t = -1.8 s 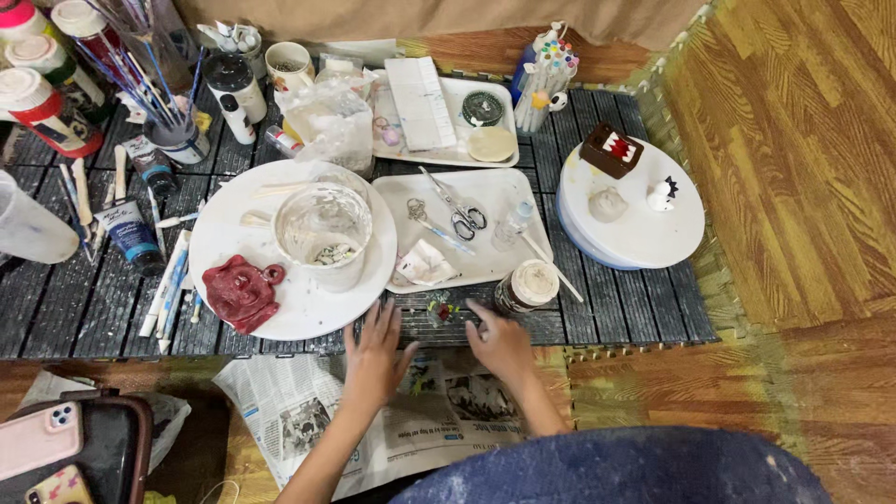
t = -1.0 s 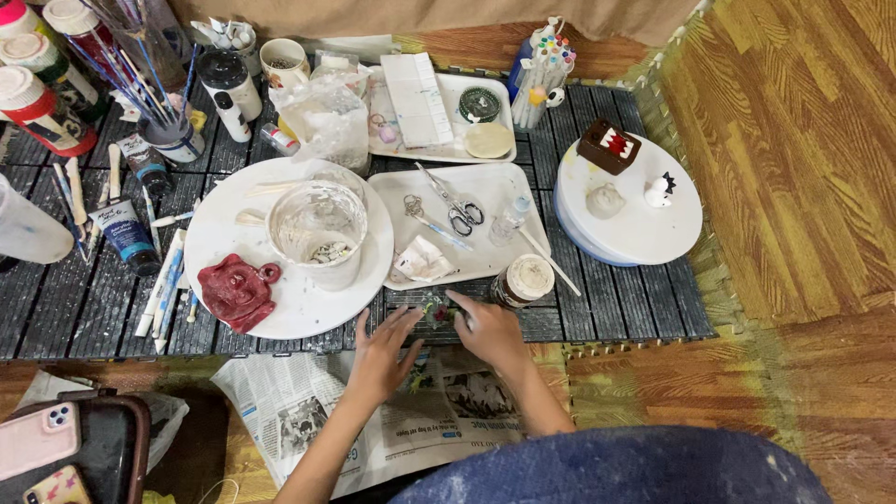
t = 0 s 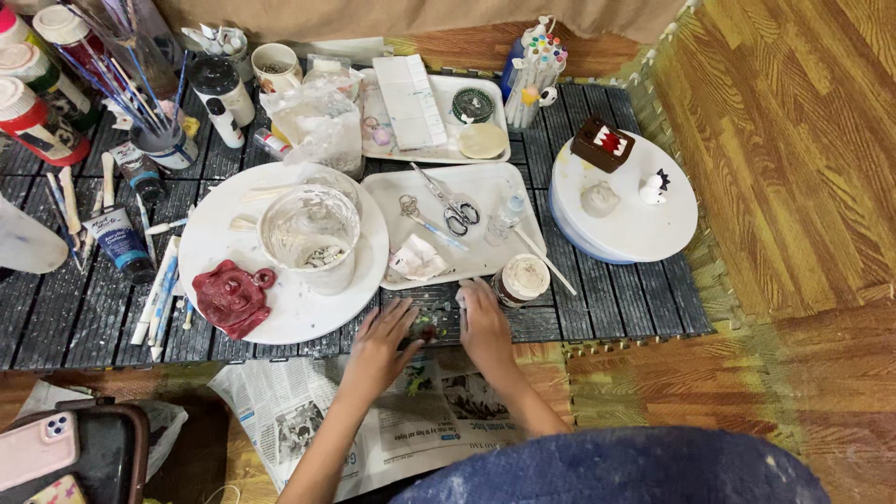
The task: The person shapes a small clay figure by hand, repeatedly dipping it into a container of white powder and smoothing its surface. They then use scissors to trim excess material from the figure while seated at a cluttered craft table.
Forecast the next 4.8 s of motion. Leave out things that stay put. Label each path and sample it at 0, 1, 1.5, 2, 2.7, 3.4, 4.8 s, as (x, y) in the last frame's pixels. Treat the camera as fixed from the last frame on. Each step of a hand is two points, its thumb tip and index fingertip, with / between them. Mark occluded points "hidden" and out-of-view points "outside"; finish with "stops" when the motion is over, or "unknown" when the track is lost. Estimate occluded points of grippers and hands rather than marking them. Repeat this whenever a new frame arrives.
bunch of colored clay scraps: (426, 333) (408, 336) (417, 354) (405, 355) (405, 357) (402, 362) (387, 366)
left hand: (418, 342)/(414, 306) (406, 332)/(434, 333) (406, 339)/(429, 339) (404, 340)/(426, 340) (402, 341)/(426, 342) (397, 340)/(418, 342) (385, 351)/(402, 347)
right hand: (464, 305)/(462, 294) (417, 330)/(401, 309) (426, 323)/(421, 294) (408, 358)/(392, 332) (409, 360)/(390, 337) (402, 361)/(387, 339) (377, 362)/(369, 330)

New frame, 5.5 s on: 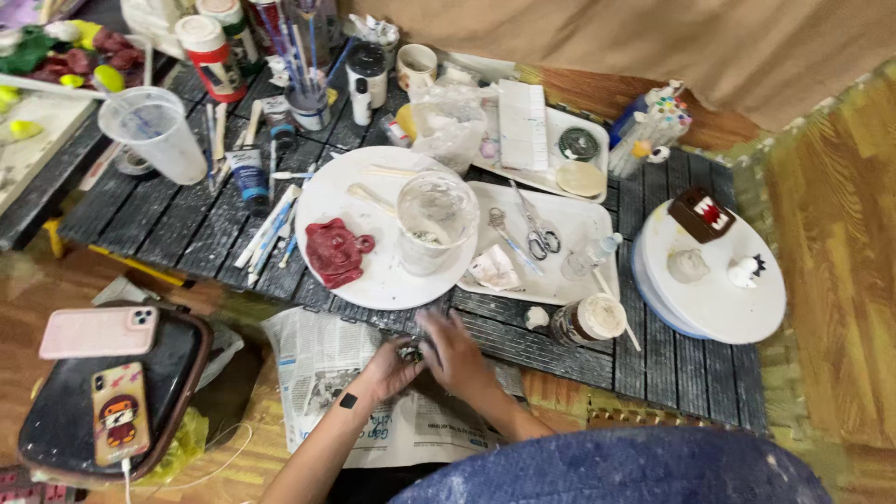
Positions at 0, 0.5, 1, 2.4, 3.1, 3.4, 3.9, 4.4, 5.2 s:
bunch of colored clay scraps: (410, 353) (276, 387) (182, 393) (164, 410) (103, 497) (93, 494) (125, 484) (145, 469) outside
pink phone: (98, 332) (98, 332) (98, 332) (144, 237) (155, 224) stops
phone with cartoon monkey case: (120, 412) (120, 412) (120, 412) (120, 412) (138, 393) (162, 424) (265, 428) (274, 410) (261, 420)
black trash bin lid: (112, 392) (112, 392) (112, 392) (112, 392) (112, 392) (112, 392) (112, 392) (112, 392) (127, 367)
left hand: (406, 338)/(421, 338) (266, 369)/(289, 364) (160, 386)/(181, 372) (140, 409)/(156, 392) outside/(86, 481) (60, 501)/(76, 478) (96, 490)/(110, 466) (114, 475)/(130, 453) outside/(84, 499)
right hand: (422, 344)/(422, 314) (251, 338)/(240, 327) (162, 341)/(174, 334) (138, 268)/(131, 217) (143, 398)/(74, 419) (180, 429)/(110, 404) (243, 466)/(220, 407) (249, 437)/(226, 390) (80, 472)/(53, 436)

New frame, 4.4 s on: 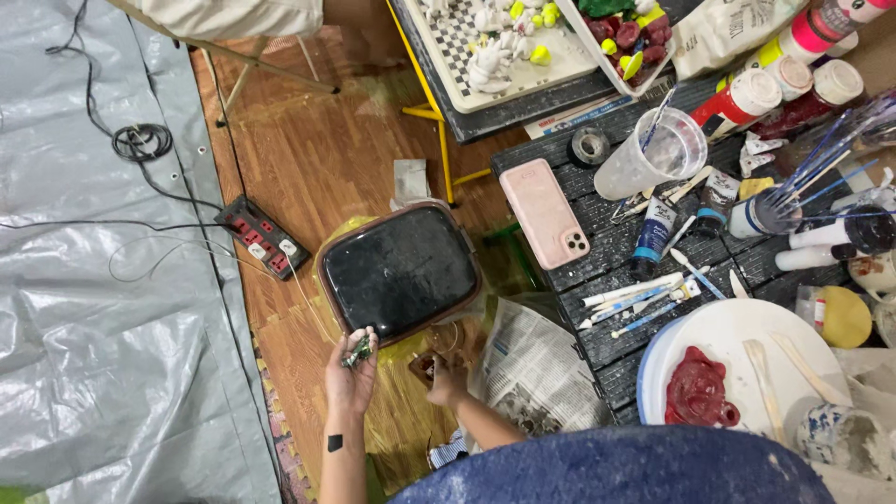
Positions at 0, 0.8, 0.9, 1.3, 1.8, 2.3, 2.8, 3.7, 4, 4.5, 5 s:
bunch of colored clay scraps: (358, 351) (307, 343) (313, 344) (303, 345) (317, 330) hidden hidden hidden hidden hidden hidden
phone with cartoon monkey case: (427, 368) (406, 356) stops
black trash bin lid: (400, 272) (399, 261) (400, 263) (395, 264) (406, 257) (459, 223) (451, 228) stops
left hand: (340, 334)/(360, 331) (289, 335)/(309, 324) (290, 334)/(309, 323) (284, 335)/(304, 322) (295, 328)/(316, 314) (359, 280)/(351, 234) (384, 272)/(366, 247) (663, 438)/(685, 445) outside outside outside
right hand: (422, 396)/(432, 340) (337, 322)/(344, 280) (337, 328)/(342, 283) (347, 330)/(329, 294) (351, 309)/(363, 302) (493, 287)/(497, 263) (410, 258)/(363, 271) outside outside outside outside

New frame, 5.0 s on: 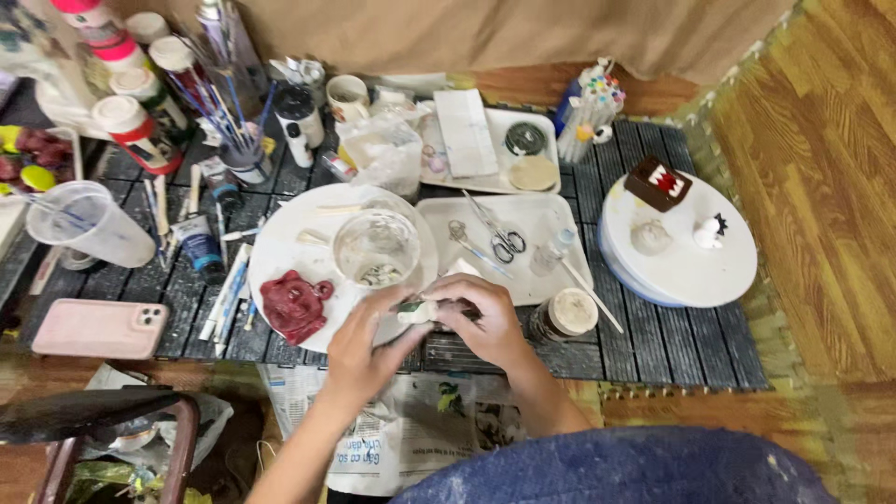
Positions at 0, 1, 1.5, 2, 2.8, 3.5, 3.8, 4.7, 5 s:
small white clay lump with green patch: (417, 311) (356, 238) (374, 250) (370, 254) (370, 239) (368, 251) (357, 252) (345, 247) (354, 250)
metal scissors: (497, 231) (497, 231) (497, 231) (497, 231) (497, 231) (494, 222) (490, 231) (430, 309) (391, 304)
left hand: (428, 330)/(404, 293) (363, 254)/(357, 221) (376, 276)/(359, 232) (378, 269)/(359, 241) (364, 256)/(358, 237) (366, 261)/(348, 234) (352, 251)/(340, 226) (354, 265)/(341, 224) (363, 266)/(350, 222)
right hand: (438, 307)/(431, 291) (378, 247)/(385, 226) (398, 256)/(394, 224) (397, 261)/(385, 230) (387, 240)/(382, 221) (498, 242)/(504, 220) (499, 244)/(513, 227) (455, 310)/(411, 322) (411, 308)/(368, 332)

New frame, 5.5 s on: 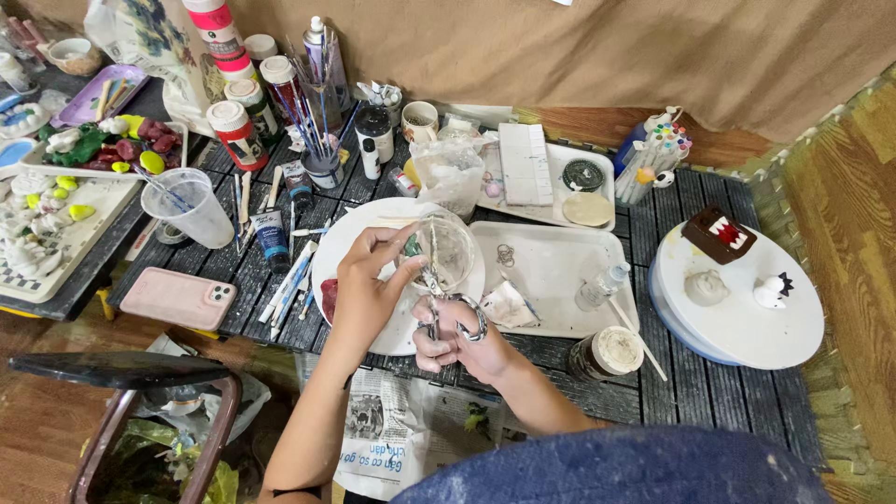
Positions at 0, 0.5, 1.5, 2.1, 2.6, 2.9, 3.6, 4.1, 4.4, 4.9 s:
small white clay lump with green patch: (417, 245) (419, 244) (425, 250) (422, 253) (420, 251) (366, 257) (386, 314) (382, 311) (381, 309) (392, 326)
metal scissors: (438, 287) (440, 294) (451, 294) (444, 300) (441, 301) (450, 299) (459, 310) (439, 330) (452, 346) (457, 320)
left hand: (422, 264)/(415, 228) (425, 265)/(419, 228) (424, 268)/(423, 234) (417, 266)/(418, 237) (416, 261)/(416, 232) (376, 275)/(362, 253) (394, 325)/(379, 300) (385, 329)/(371, 310) (388, 325)/(366, 314) (398, 335)/(381, 316)
right hand: (440, 300)/(427, 325) (429, 315)/(427, 328) (438, 302)/(434, 324) (442, 315)/(429, 331) (429, 308)/(424, 333) (455, 304)/(435, 327) (471, 322)/(448, 336) (427, 364)/(429, 353) (424, 342)/(427, 340) (416, 323)/(441, 315)

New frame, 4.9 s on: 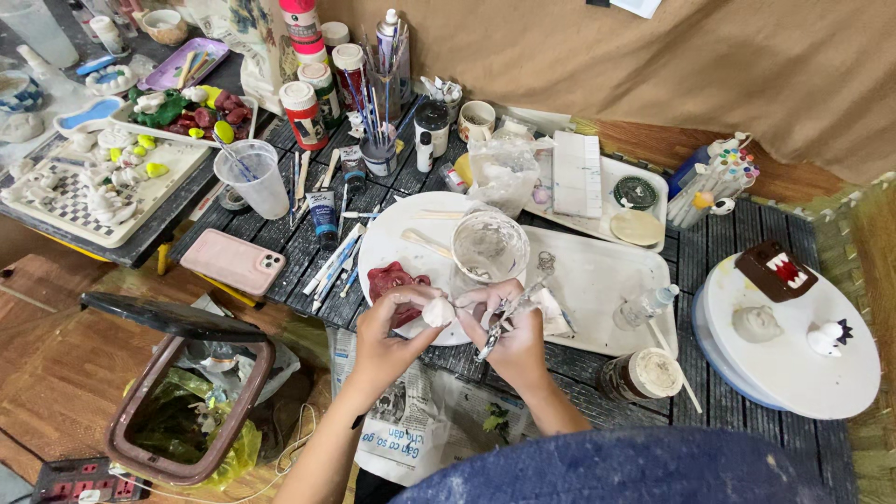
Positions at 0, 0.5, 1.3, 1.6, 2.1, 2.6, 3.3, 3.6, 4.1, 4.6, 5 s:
pink phone: (232, 260) (232, 260) (232, 260) (232, 260) (232, 260) (232, 260) (232, 260) (232, 260) (232, 260) (251, 264) (261, 258)
metal scissors: (505, 315) (507, 310) (503, 308) (505, 310) (512, 308) (512, 309) (508, 307) (502, 313) (438, 317) (302, 261) (310, 247)
left hand: (442, 322)/(429, 301) (442, 316)/(427, 308) (441, 320)/(425, 309) (444, 330)/(430, 310) (449, 325)/(441, 297) (453, 327)/(442, 301) (449, 325)/(438, 300) (449, 321)/(437, 296) (442, 311)/(438, 286) (244, 259)/(254, 231) (245, 273)/(260, 237)
right hand: (461, 313)/(487, 309) (465, 313)/(492, 307) (463, 315)/(489, 309) (468, 310)/(493, 307) (468, 312)/(503, 305) (470, 307)/(502, 303) (465, 309)/(499, 303) (468, 306)/(498, 300) (437, 348)/(441, 321) (293, 290)/(303, 282) (296, 270)/(308, 265)

